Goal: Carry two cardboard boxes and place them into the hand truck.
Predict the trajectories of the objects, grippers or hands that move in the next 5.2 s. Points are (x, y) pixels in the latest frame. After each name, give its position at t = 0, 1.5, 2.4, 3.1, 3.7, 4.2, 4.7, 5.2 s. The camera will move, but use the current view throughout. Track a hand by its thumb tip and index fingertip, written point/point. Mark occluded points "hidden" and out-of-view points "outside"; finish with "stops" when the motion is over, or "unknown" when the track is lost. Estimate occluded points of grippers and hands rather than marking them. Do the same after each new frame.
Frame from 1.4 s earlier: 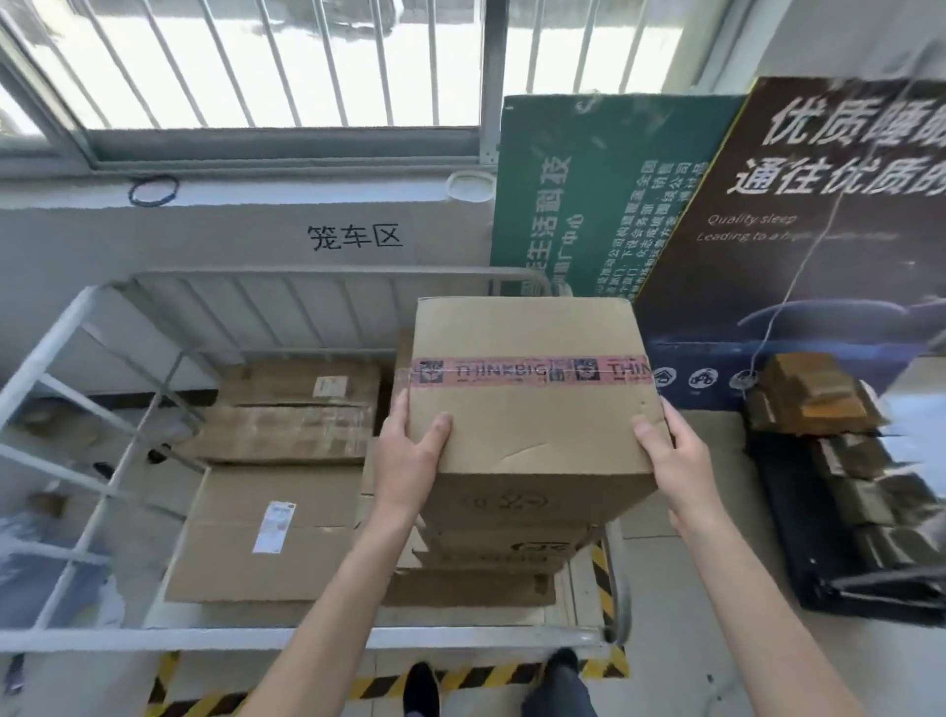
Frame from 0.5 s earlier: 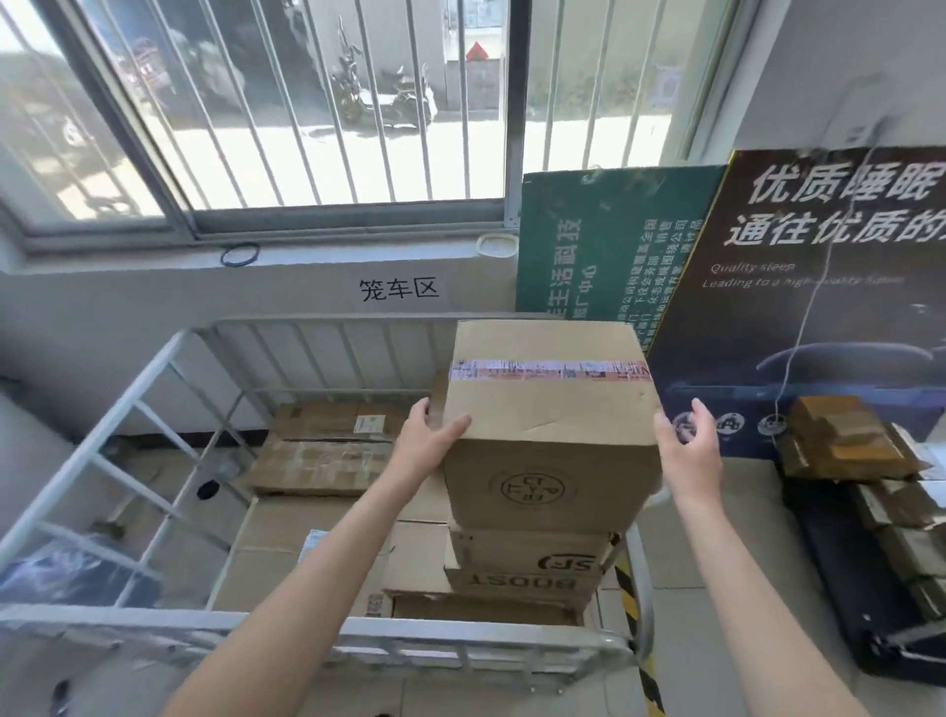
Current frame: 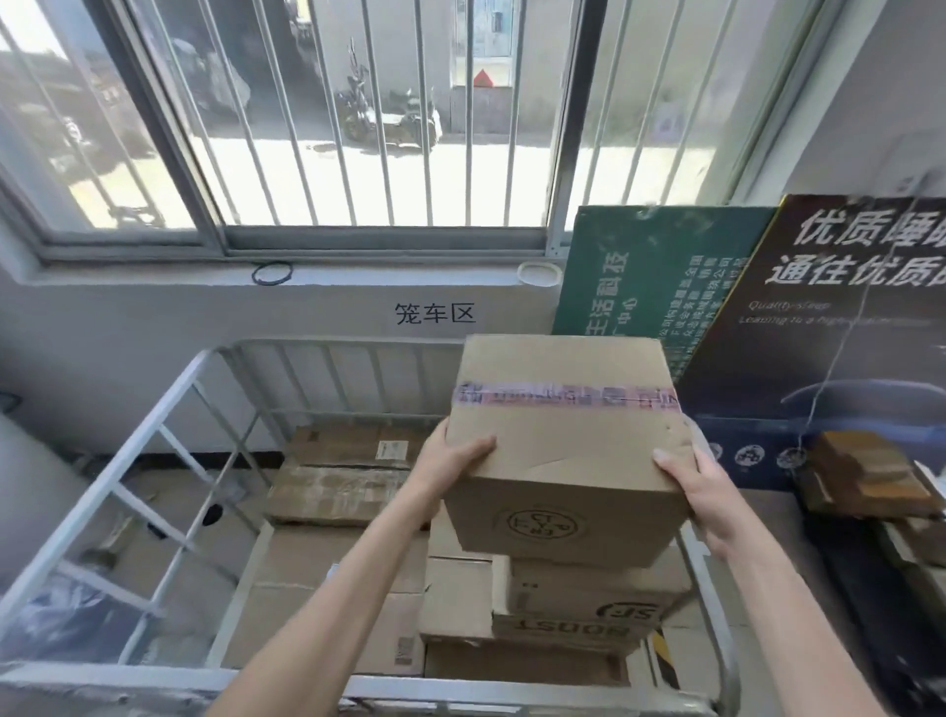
cardboard box with pink THINKBIG tape: (566, 436) (350, 540) stops
cardboard box with black rectangular stamp: (591, 588) (591, 588) (591, 588) (547, 545) (386, 398) (370, 452) (390, 439) (404, 445)
left hand: (496, 439)/(476, 421) (308, 561)/(295, 553) (501, 551)/(484, 532) (506, 525)/(490, 496) (347, 412)/(342, 393) (335, 462)/(330, 457) (357, 448)/(348, 442) (368, 458)/(360, 450)
right hand: (652, 450)/(656, 431) (393, 563)/(416, 550) (588, 510)/(605, 491) (605, 539)/(640, 541) (431, 411)/(466, 397) (399, 451)/(427, 453) (421, 440)/(446, 440) (443, 468)/(460, 455)

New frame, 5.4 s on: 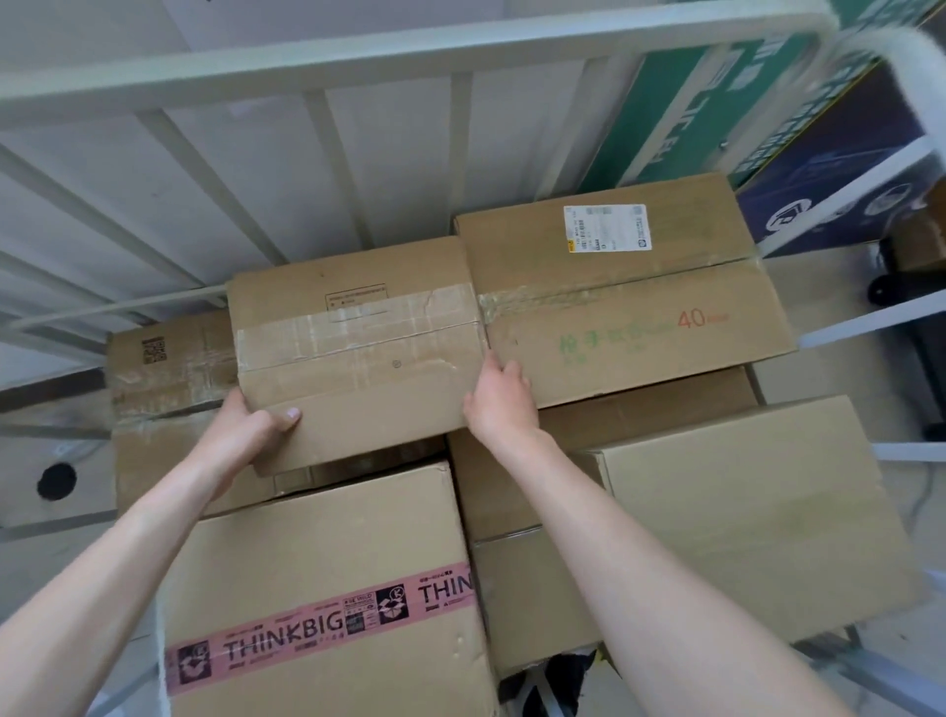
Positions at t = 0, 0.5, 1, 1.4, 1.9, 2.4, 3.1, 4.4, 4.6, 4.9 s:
cardboard box with pink THINKBIG tape: (322, 609) (322, 609) (322, 609) (336, 619) (322, 597) (326, 619) (318, 615) (315, 637) (311, 644) (296, 608)
plain-topped light cardboard box: (761, 525) (761, 525) (711, 520) (626, 503) (621, 499) (619, 511) stops
left hand: (296, 411)/(269, 391) (554, 525)/(534, 469) (636, 582)/(618, 563) (431, 646)/(362, 593) (400, 611)/(348, 560) (347, 598)/(299, 556) (183, 639)/(188, 622) (177, 672)/(184, 641) (180, 674)/(189, 640) (142, 624)/(176, 604)
right hand: (477, 395)/(496, 352) (756, 519)/(775, 472) (805, 537)/(859, 507) (670, 554)/(706, 477) (635, 580)/(664, 492) (611, 587)/(630, 504) (411, 626)/(475, 545) (425, 676)/(493, 586) (432, 666)/(494, 578) (433, 592)/(467, 512)

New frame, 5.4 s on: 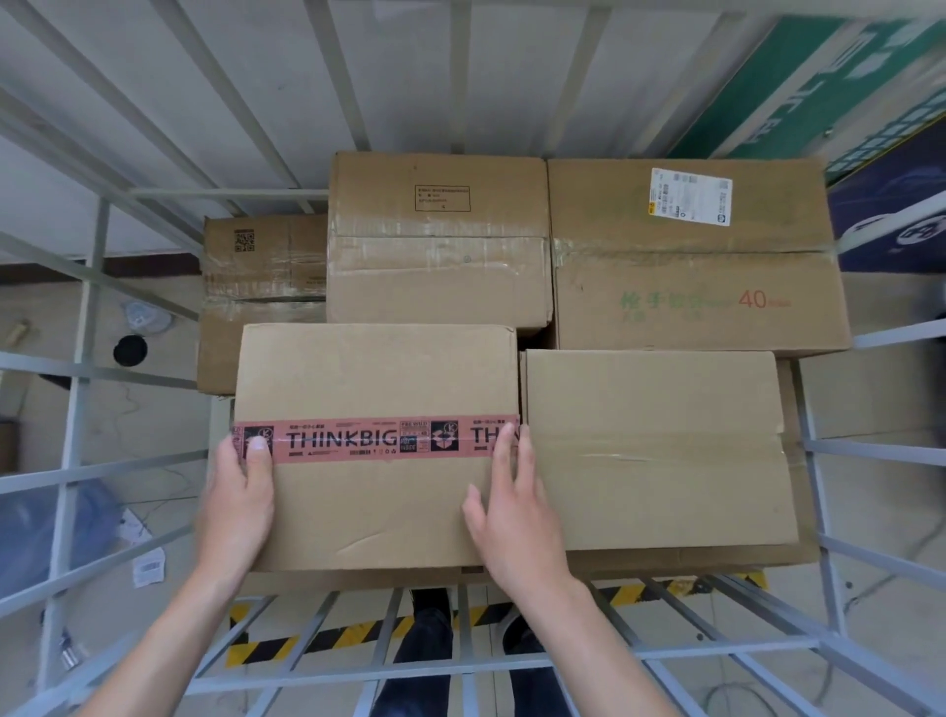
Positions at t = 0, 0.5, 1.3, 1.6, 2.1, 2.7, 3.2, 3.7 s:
cardboard box with pink THINKBIG tape: (377, 444) (383, 519) (382, 492) (382, 492) (382, 492) (382, 492) (381, 506) (394, 486)
cardboard box with black rectangular stamp: (439, 241) (439, 241) (439, 241) (441, 249) (442, 273) (444, 303) (448, 296) (448, 296)
plain-topped light cardboard box: (656, 449) (656, 449) (656, 449) (656, 449) (656, 449) (656, 449) (658, 496) (661, 482)
left hand: (254, 438)/(259, 434) (262, 518)/(271, 511) (354, 302)/(302, 275) (373, 279)/(346, 256) (362, 309)/(327, 281) (361, 335)/(315, 305) (312, 441)/(240, 454) (326, 418)/(269, 440)
right hand: (469, 482)/(509, 419) (461, 574)/(518, 502) (550, 343)/(560, 308) (528, 276)/(554, 271) (524, 318)/(542, 334) (541, 364)/(551, 343) (588, 447)/(601, 390) (595, 428)/(616, 370)

